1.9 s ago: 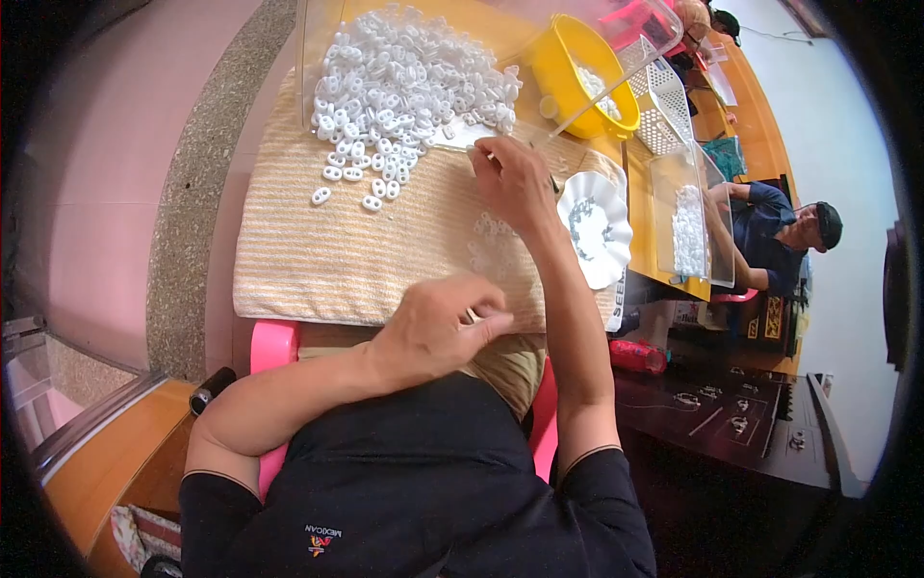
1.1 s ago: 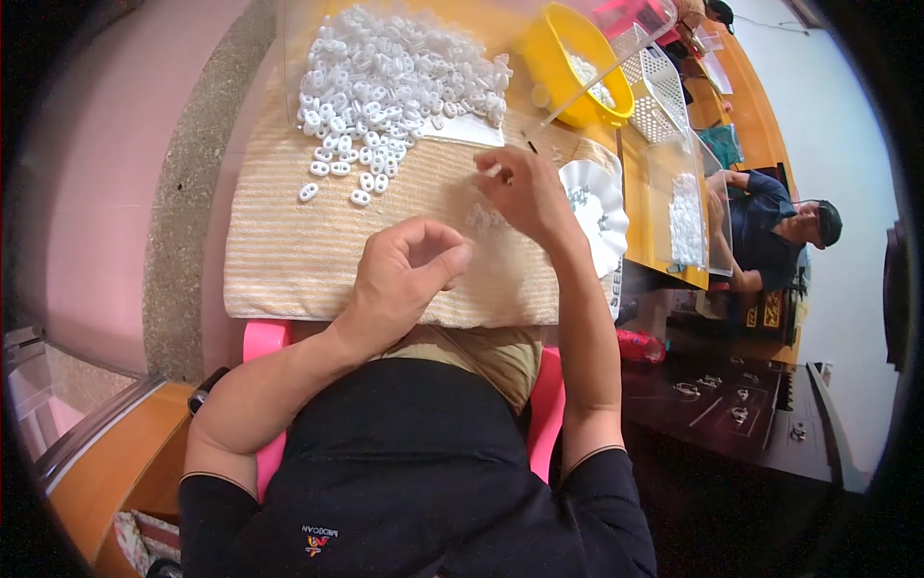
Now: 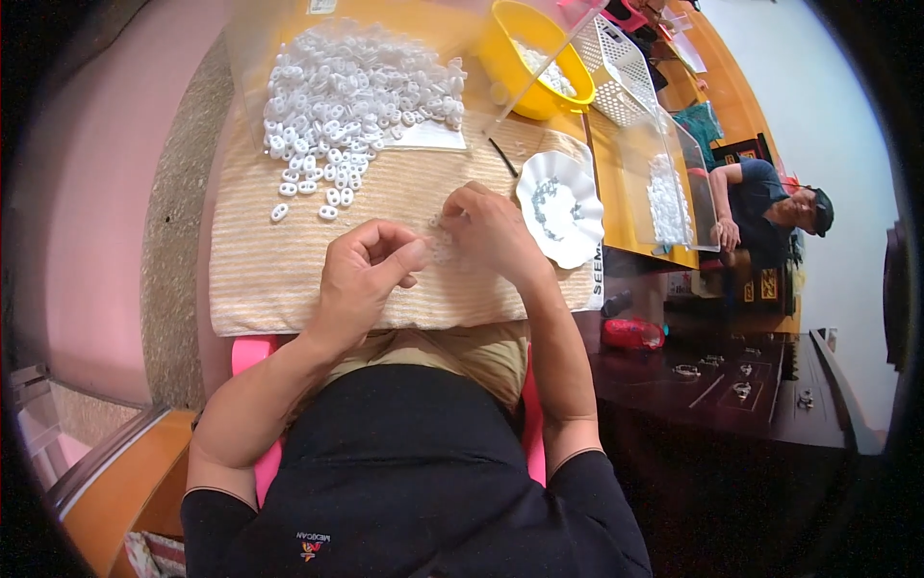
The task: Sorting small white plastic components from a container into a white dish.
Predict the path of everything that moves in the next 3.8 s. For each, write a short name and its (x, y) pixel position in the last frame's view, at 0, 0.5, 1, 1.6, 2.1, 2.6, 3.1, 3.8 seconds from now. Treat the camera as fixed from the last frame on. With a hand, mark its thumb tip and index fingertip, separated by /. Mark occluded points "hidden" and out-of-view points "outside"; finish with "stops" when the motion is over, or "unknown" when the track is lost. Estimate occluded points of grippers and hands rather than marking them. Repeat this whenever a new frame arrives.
left hand: (423, 247)/(424, 245) (421, 244)/(422, 236) (421, 244)/(425, 245) (428, 253)/(429, 257) (426, 257)/(429, 245) (418, 262)/(419, 252) (418, 260)/(418, 254) (650, 260)/(647, 277)
right hand: (455, 219)/(455, 213) (433, 241)/(431, 237) (433, 251)/(427, 243) (438, 260)/(436, 254) (514, 238)/(512, 229) (643, 268)/(634, 266) (645, 306)/(638, 304) (671, 345)/(664, 330)

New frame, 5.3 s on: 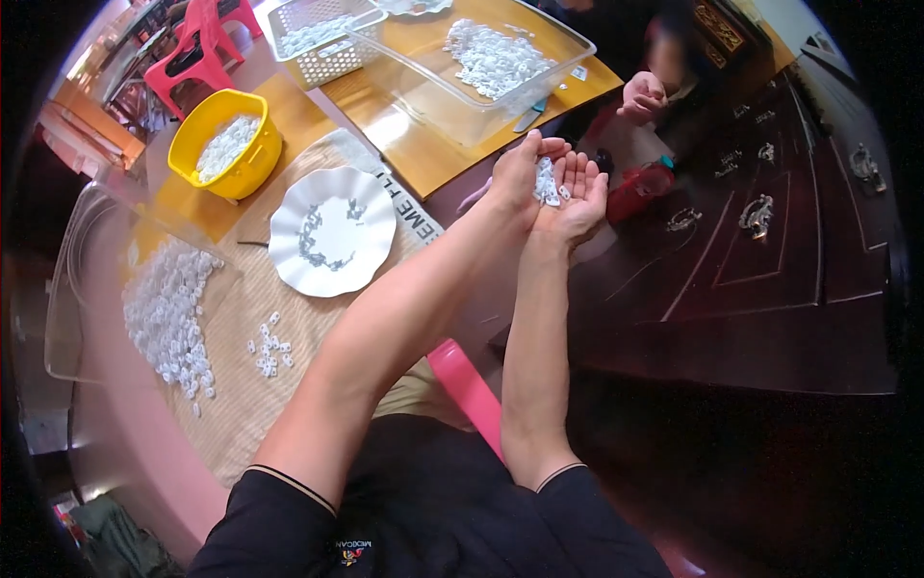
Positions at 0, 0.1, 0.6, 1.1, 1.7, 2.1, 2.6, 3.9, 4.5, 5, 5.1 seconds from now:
first handful of white plastic inserts: (547, 182) (540, 175) (366, 231) (273, 318) (268, 309) (278, 329) (271, 338) stops
second handful of white plastic inserts: hidden hidden hidden hidden hidden hidden hidden (602, 176) (602, 176) (545, 197) (542, 204)
left hand: (533, 130)/(561, 142) (520, 124)/(551, 135) (306, 194)/(338, 178) (231, 294)/(249, 277) (229, 295)/(251, 280) (234, 292)/(251, 277) (222, 309)/(243, 286) (475, 186)/(500, 196) (513, 154)/(545, 161) (534, 149)/(572, 161) (517, 144)/(553, 154)
right hand: (609, 177)/(589, 163) (601, 162)/(580, 150) (393, 175)/(372, 169) (262, 274)/(255, 273) (257, 273)/(254, 277) (257, 276)/(255, 276) (245, 283)/(242, 292) (578, 220)/(568, 214) (596, 203)/(582, 186) (614, 198)/(588, 165) (611, 193)/(585, 157)

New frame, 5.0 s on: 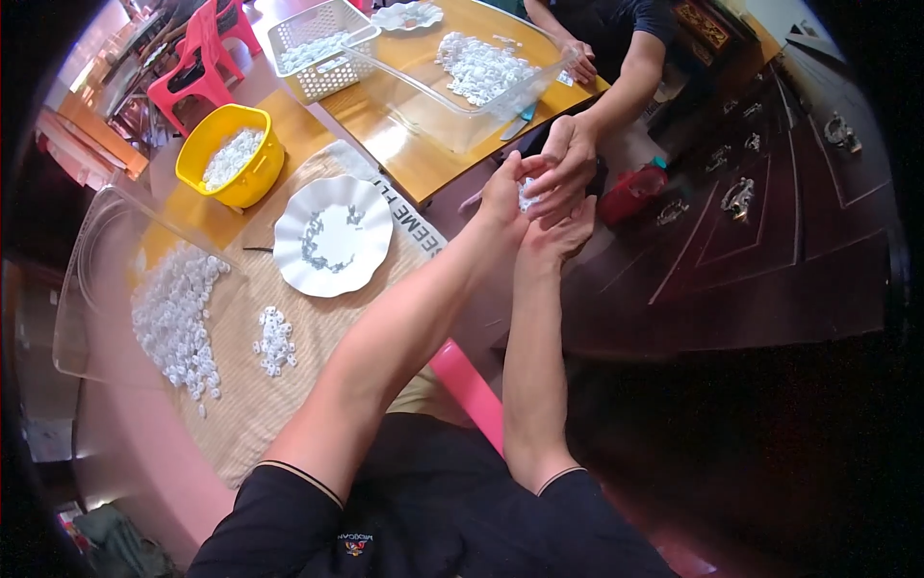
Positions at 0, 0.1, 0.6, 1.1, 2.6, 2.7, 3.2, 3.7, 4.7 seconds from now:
second handful of white plastic inserts: (527, 195) (524, 201) (330, 282) (249, 333) (256, 351) (255, 355) (254, 357) (245, 354) (257, 337)
left hand: (518, 152)/(555, 161) (502, 149)/(536, 156) (313, 213)/(351, 196) (240, 295)/(258, 280) (255, 366)/(251, 359) (280, 382)/(274, 378) (304, 402)/(298, 398) (307, 401)/(300, 397) (311, 405)/(296, 391)
right hand: (597, 193)/(571, 164) (593, 189)/(566, 157) (401, 196)/(378, 194) (268, 275)/(263, 275) (289, 355)/(265, 309) (286, 360)/(265, 309) (279, 358)/(251, 317) (258, 355)/(240, 320) (283, 342)/(266, 313)

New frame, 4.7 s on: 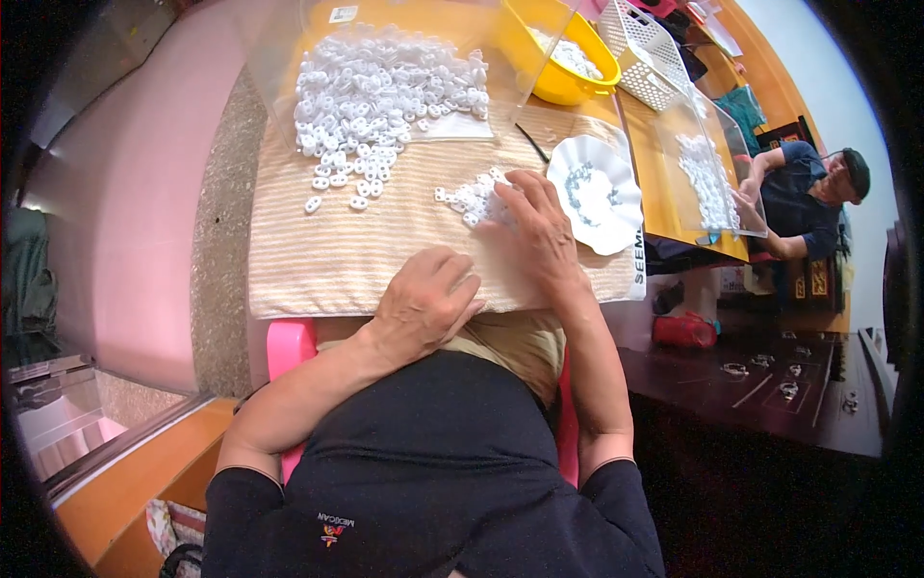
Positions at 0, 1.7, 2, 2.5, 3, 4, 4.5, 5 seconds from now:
small white plastic insert: hidden hidden (446, 239) (449, 249) (449, 251) (456, 259) stops
left hand: (472, 303)/(473, 279) (425, 227)/(433, 228) (436, 238)/(443, 235) (445, 255)/(449, 244) (445, 259)/(451, 240) (454, 265)/(457, 249) stops
right hand: (489, 226)/(505, 190) (461, 228)/(461, 219) (456, 250)/(458, 239) (462, 255)/(451, 243) (599, 225)/(597, 205) (607, 217)/(601, 211) (602, 224)/(597, 217) (609, 222)/(604, 212)

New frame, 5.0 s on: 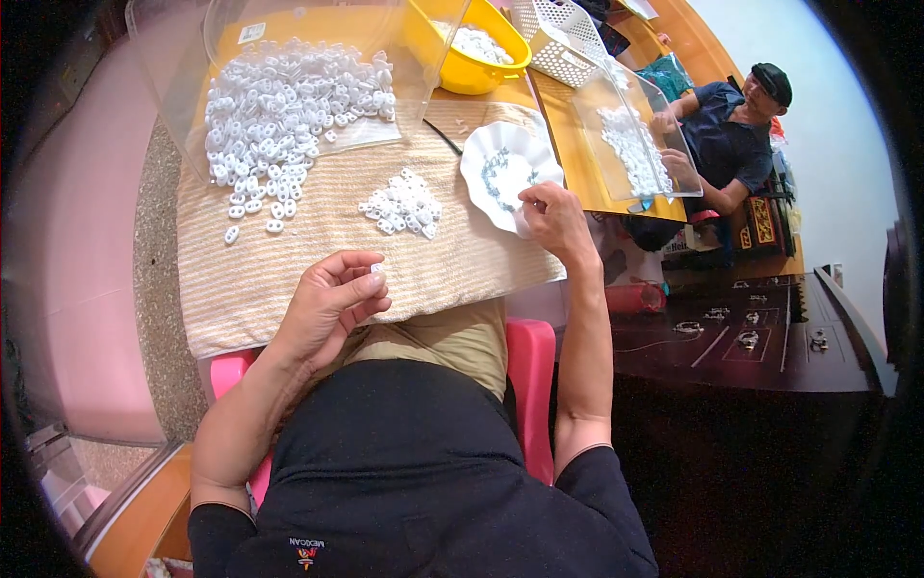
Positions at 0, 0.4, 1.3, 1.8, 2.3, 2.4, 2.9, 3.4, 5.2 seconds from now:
tiny metal spring: (518, 198) (521, 198) (394, 270) stops
right hand: (531, 206)/(526, 196) (527, 203)/(527, 197) (403, 269)/(400, 265) stops

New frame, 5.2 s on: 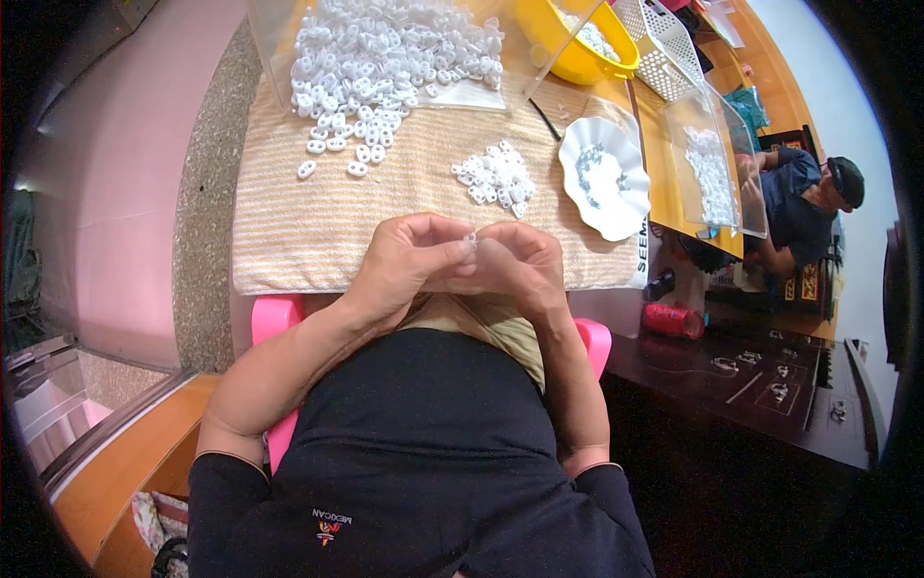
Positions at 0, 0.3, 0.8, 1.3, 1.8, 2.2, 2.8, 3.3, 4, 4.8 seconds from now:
small white plastic insert: (471, 241) (471, 242) (464, 233) (462, 223) (466, 225) (469, 226) (463, 225) (456, 220) stops
white oval two-hole plastic shell: (377, 153) (377, 153) (377, 153) (377, 153) (380, 154) (386, 155) (429, 158) (469, 162) (485, 189) (472, 212)
left hand: (466, 245)/(470, 233) (466, 248)/(470, 236) (459, 237)/(462, 226) (453, 229)/(458, 215) (454, 235)/(460, 222) (455, 235)/(460, 223) (454, 235)/(459, 220) (446, 228)/(449, 213) stops
right hand: (485, 244)/(478, 240) (482, 247)/(480, 244) (501, 181)/(498, 175) (413, 157)/(397, 141) (390, 164)/(391, 152) (396, 164)/(391, 153) (416, 166)/(400, 153) (471, 183)/(470, 155) (486, 199)/(480, 188) (473, 229)/(468, 201)

